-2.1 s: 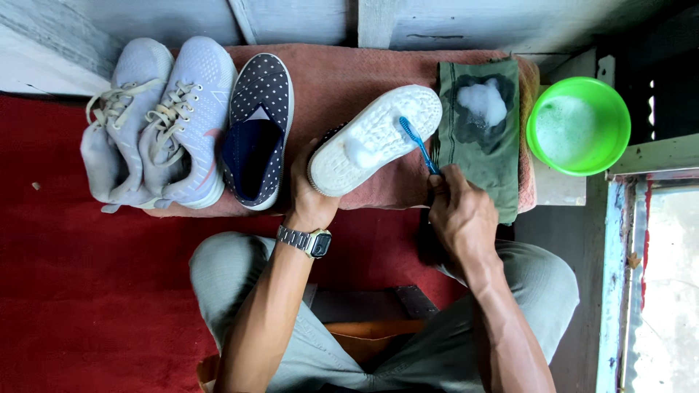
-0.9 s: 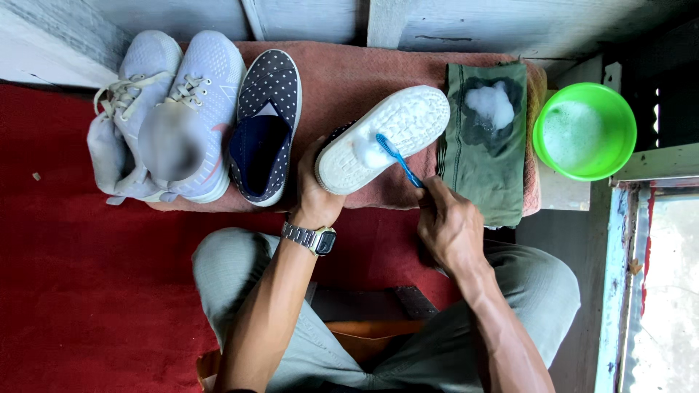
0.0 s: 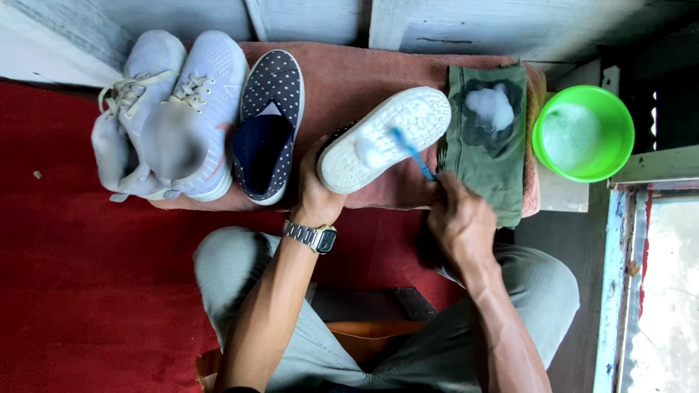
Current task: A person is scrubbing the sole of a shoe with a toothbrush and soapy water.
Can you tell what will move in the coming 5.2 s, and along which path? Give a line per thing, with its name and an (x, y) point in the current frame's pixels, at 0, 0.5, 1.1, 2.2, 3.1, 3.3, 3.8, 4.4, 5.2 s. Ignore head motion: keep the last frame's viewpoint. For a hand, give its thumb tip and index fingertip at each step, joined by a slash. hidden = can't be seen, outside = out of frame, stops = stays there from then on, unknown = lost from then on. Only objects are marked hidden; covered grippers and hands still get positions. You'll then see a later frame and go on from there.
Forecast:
blue toothbrush: (418, 159) (402, 166) (402, 163) (416, 158) (428, 149) (430, 144) (431, 136) (416, 149) (416, 146)
right hand: (434, 185)/(434, 187) (419, 198)/(417, 188) (419, 202)/(415, 195) (431, 186)/(432, 185) (437, 178)/(437, 178) (438, 173)/(438, 179) (443, 165)/(442, 171) (427, 175)/(429, 176) (427, 174)/(430, 173)

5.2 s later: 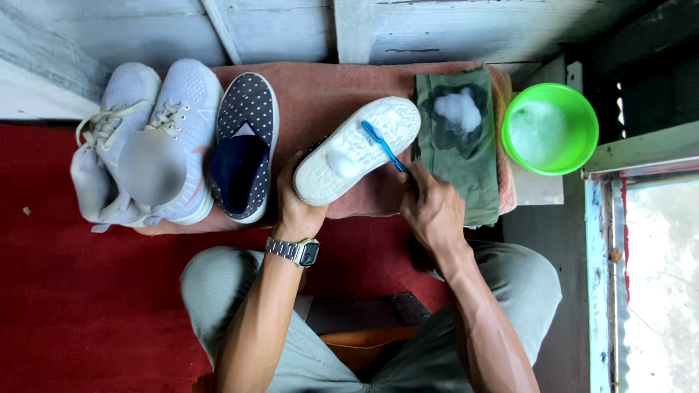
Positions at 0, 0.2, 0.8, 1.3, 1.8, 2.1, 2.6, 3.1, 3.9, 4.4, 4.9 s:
blue toothbrush: (390, 153) (401, 138) (392, 150) (406, 135) (406, 136) (410, 131) (399, 143) (407, 135) (417, 127) (390, 151) (402, 133)
right hand: (403, 179)/(407, 178) (411, 166)/(414, 170) (404, 174)/(409, 178) (413, 160)/(415, 169) (413, 162)/(414, 167) (420, 156)/(423, 162) (411, 170)/(413, 174) (410, 160)/(415, 171) (427, 152)/(428, 160) (403, 183)/(403, 181) (409, 157)/(412, 167)

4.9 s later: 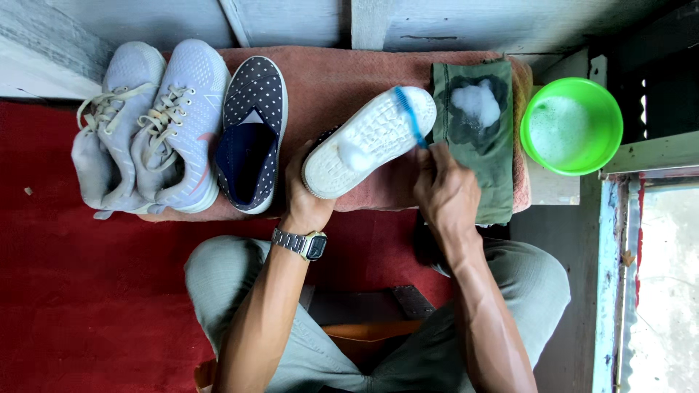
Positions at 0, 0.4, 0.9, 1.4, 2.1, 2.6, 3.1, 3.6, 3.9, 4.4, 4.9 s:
blue toothbrush: (416, 127) (409, 140) (398, 149) (428, 127) (408, 138) (411, 141) (421, 146) (399, 164) (414, 152) (399, 163) (426, 140)
right hand: (422, 152)/(424, 163) (421, 169)/(422, 172) (408, 176)/(411, 181) (439, 154)/(441, 162) (420, 165)/(422, 171) (419, 169)/(422, 174) (429, 172)/(433, 180) (409, 193)/(414, 200) (427, 179)/(431, 187) (411, 189)/(412, 196) (436, 167)/(439, 179)

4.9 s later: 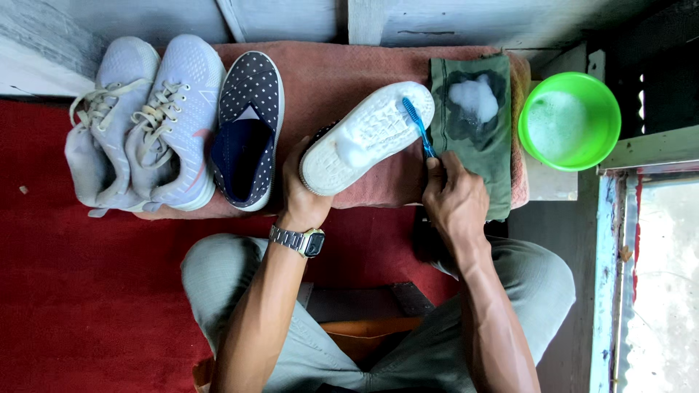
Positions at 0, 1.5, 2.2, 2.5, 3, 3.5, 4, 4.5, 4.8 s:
blue toothbrush: (424, 135) (386, 157) (381, 166) (361, 182) (368, 178) (370, 172) (367, 172) (358, 188) (370, 167)
right hand: (434, 162)/(436, 174) (393, 184)/(396, 190) (395, 193)/(400, 201) (378, 202)/(384, 210) (383, 200)/(390, 209) (385, 193)/(392, 199) (382, 195)/(388, 199) (377, 206)/(379, 210) (386, 189)/(390, 195)

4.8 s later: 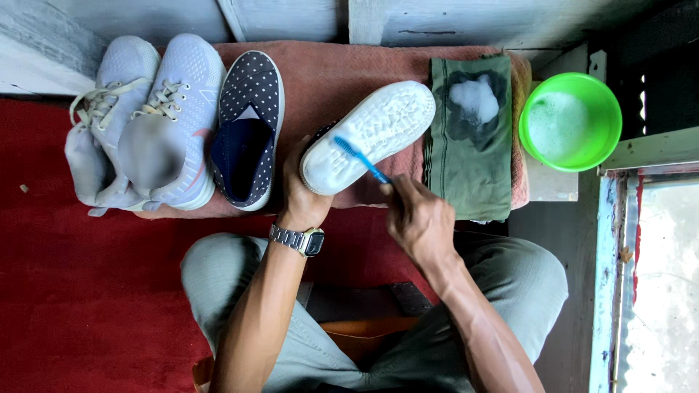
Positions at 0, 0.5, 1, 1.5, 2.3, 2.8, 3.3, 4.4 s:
blue toothbrush: (370, 167) (351, 187) (380, 168) (380, 169) (398, 164) (388, 164) (360, 176) (354, 184)
right hand: (386, 189)/(390, 195) (371, 202)/(376, 208) (396, 190)/(400, 197) (399, 194)/(401, 197) (412, 185)/(416, 184) (406, 187)/(405, 186) (380, 198)/(384, 198) (371, 201)/(376, 202)

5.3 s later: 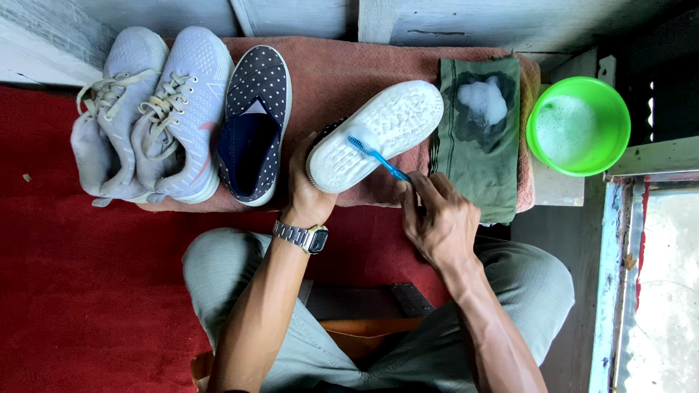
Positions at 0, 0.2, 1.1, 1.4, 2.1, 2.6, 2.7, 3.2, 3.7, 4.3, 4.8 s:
blue toothbrush: (387, 165) (377, 170) (376, 172) (380, 174) (373, 170) (378, 168) (365, 183) (365, 184) (391, 155) (364, 182) (379, 173)
right hand: (402, 182)/(405, 185) (395, 189)/(398, 189) (394, 189)/(392, 196) (401, 187)/(400, 205) (392, 188)/(391, 192) (397, 189)/(396, 192) (382, 199)/(384, 200) (383, 201)/(385, 202) (403, 174)/(409, 183) (384, 196)/(389, 204) (396, 194)/(397, 198)

